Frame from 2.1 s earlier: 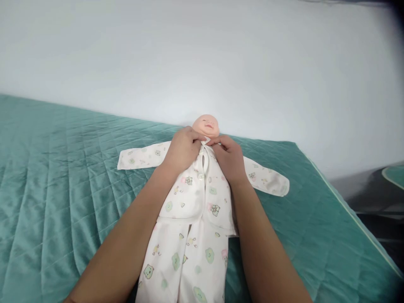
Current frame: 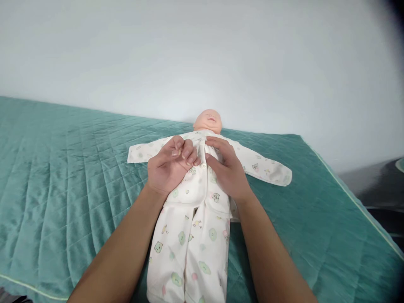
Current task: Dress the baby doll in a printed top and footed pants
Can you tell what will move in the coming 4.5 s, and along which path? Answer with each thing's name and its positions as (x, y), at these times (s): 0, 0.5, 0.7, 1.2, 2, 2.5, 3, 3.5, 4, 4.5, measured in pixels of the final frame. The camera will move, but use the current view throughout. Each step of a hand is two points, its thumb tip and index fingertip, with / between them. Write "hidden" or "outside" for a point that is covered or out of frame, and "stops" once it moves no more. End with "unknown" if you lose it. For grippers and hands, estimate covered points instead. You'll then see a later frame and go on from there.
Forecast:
left hand: (184, 152)/(173, 152) (179, 146)/(172, 150) (179, 146)/(172, 150) (179, 140)/(173, 150) (183, 138)/(174, 149) (198, 147)/(206, 143) (210, 148)/(208, 149) (208, 146)/(205, 147) (207, 145)/(207, 144) (208, 146)/(205, 143)
right hand: (207, 155)/(204, 145) (207, 155)/(204, 144) (207, 155)/(205, 145) (207, 155)/(204, 144) (207, 155)/(208, 142) (208, 154)/(212, 150) (209, 153)/(214, 156) (213, 146)/(215, 148) (214, 144)/(212, 145) (205, 152)/(211, 148)

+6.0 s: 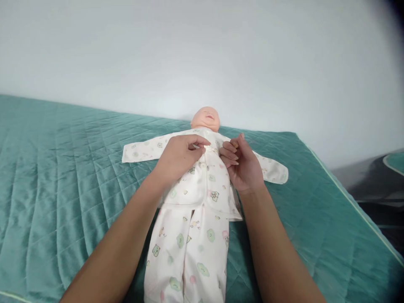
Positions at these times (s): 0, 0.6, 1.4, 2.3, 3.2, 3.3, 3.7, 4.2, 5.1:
left hand: (204, 149)/(211, 146) (203, 151)/(210, 146) (203, 150)/(207, 148) (203, 149)/(204, 144) (206, 149)/(206, 152) (206, 147)/(205, 151) (204, 144)/(201, 151) (206, 143)/(200, 153) (202, 159)/(199, 162)
right hand: (248, 125)/(237, 148) (247, 130)/(246, 155) (216, 144)/(215, 146) (212, 147)/(212, 149) (212, 150)/(214, 154) (211, 151)/(214, 154) (212, 146)/(212, 157) (213, 146)/(208, 156) (211, 147)/(216, 160)

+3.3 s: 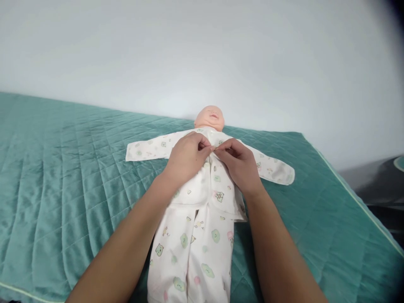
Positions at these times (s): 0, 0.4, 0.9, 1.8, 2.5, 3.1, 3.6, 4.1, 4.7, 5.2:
left hand: (211, 146)/(210, 150) (209, 143)/(206, 151) (211, 143)/(205, 152) (207, 158)/(204, 162) (210, 167)/(206, 168) (208, 165)/(202, 168) (209, 164)/(203, 166) (207, 165)/(202, 167) (208, 165)/(204, 167) (207, 170)/(204, 164)
right hand: (216, 150)/(219, 154) (218, 145)/(217, 157) (218, 145)/(213, 156) (217, 147)/(221, 159) (214, 170)/(223, 177) (225, 170)/(230, 176) (213, 165)/(221, 174) (214, 166)/(210, 178) (210, 168)/(211, 164) (208, 169)/(210, 163)

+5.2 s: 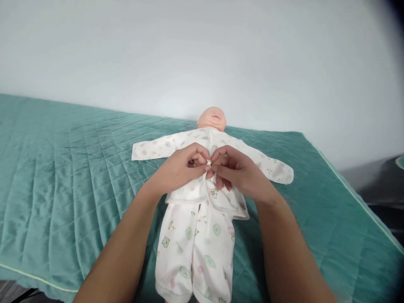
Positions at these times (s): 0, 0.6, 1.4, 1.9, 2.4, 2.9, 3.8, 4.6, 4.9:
left hand: (210, 167)/(207, 162) (204, 167)/(209, 163) (204, 169)/(204, 170) (198, 156)/(197, 163) (194, 155)/(189, 167) (198, 151)/(195, 161) (205, 158)/(201, 164) (161, 148)/(162, 148) (149, 153)/(141, 143)
right hand: (211, 167)/(213, 161) (211, 164)/(216, 163) (208, 161)/(212, 162) (208, 155)/(208, 164) (191, 168)/(196, 181) (197, 163)/(195, 175) (200, 159)/(201, 175) (246, 157)/(254, 148) (267, 170)/(277, 162)

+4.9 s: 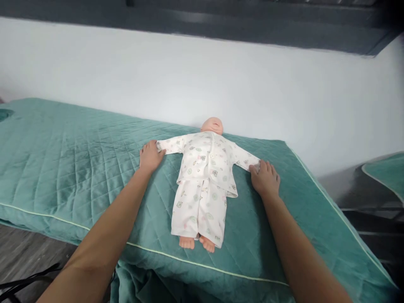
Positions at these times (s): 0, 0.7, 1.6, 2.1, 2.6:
left hand: (163, 150)/(157, 142) (147, 145)/(148, 142) (175, 241)/(175, 230) (169, 248)/(169, 244) (178, 168)/(178, 166)
right hand: (254, 165)/(262, 161) (256, 170)/(264, 166) (217, 258)/(217, 239) (225, 257)/(220, 254) (234, 172)/(229, 176)

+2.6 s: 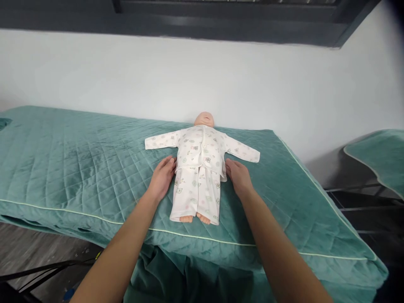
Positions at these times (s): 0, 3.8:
left hand: (175, 158)/(175, 157) (165, 229)/(174, 205)

